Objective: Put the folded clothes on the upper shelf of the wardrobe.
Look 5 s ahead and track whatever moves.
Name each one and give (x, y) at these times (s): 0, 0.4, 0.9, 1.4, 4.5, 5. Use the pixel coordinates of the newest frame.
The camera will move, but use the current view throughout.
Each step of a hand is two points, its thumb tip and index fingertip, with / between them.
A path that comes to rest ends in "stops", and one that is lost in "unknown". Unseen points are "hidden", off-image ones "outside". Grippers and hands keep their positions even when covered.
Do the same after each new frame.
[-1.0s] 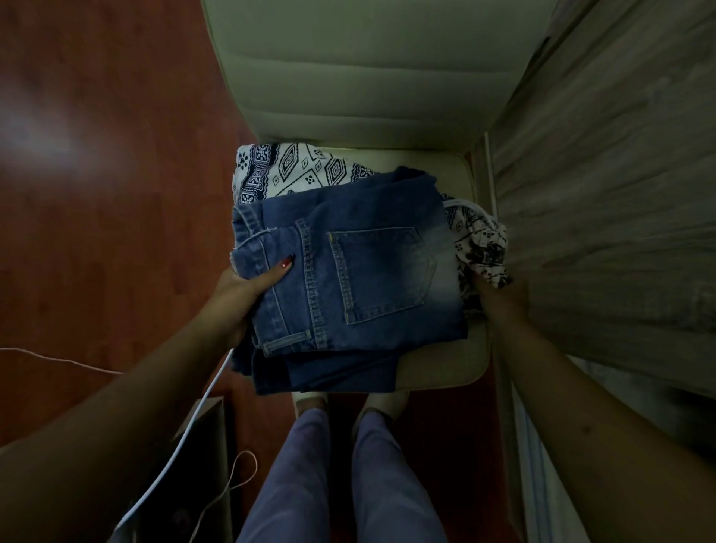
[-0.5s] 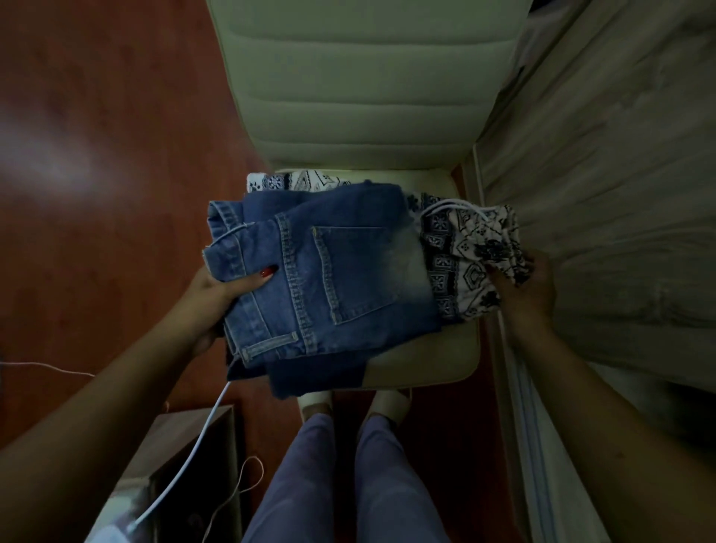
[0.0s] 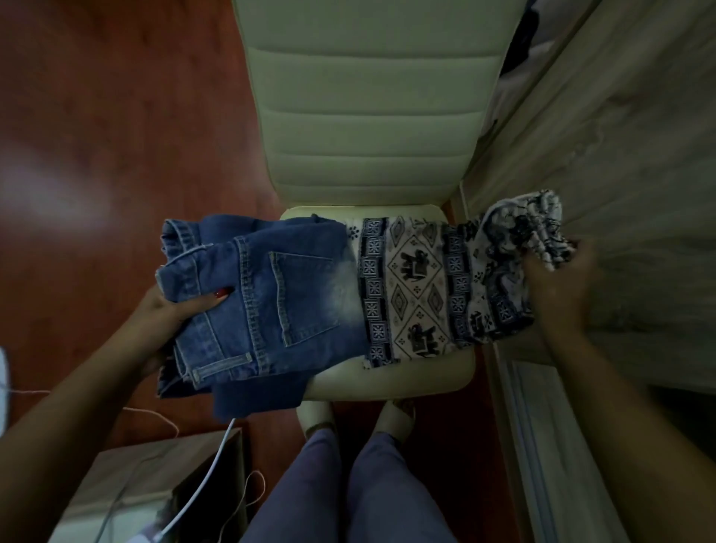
folded blue jeans: (264, 308) (220, 305) (230, 304) (319, 294) hidden hidden
black and white patterned pants: (442, 286) (400, 282) (395, 288) (462, 261) hidden hidden
left hand: (220, 295)/(223, 274) (173, 296)/(178, 269) (189, 293)/(191, 271) (281, 278)/(289, 264) unknown
right hand: (518, 249)/(543, 242) (352, 318)/(356, 295) (434, 299)/(454, 286) (469, 231)/(466, 196) unknown

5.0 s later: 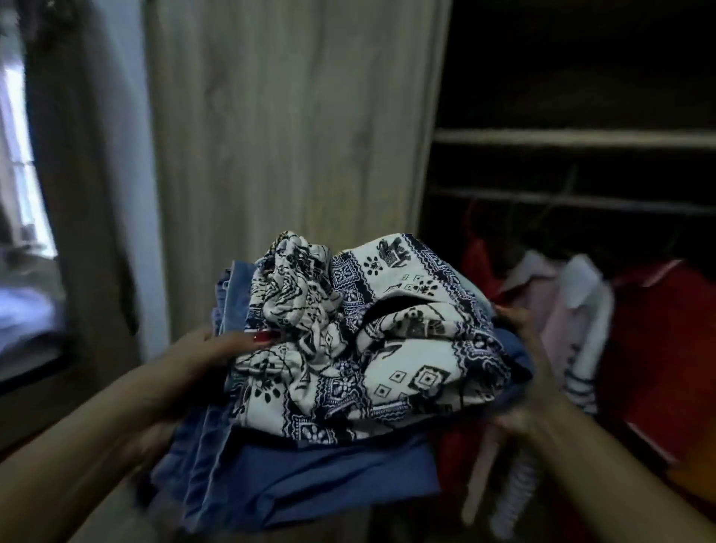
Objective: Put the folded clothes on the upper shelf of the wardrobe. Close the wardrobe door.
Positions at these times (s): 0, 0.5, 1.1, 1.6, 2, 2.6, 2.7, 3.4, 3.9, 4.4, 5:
folded blue jeans: hidden (638, 130) (601, 129) (618, 122) (606, 119) (586, 113) (586, 113) hidden hidden hidden hidden
black and white patterned pants: hidden (656, 37) (613, 86) (622, 85) (614, 93) (606, 101) (606, 101) hidden hidden hidden hidden
wooden sliding wardrobe door: (291, 168) (291, 168) (291, 168) (291, 168) (291, 168) (291, 168) (291, 168) (297, 281) (299, 304) (327, 308) (458, 322)

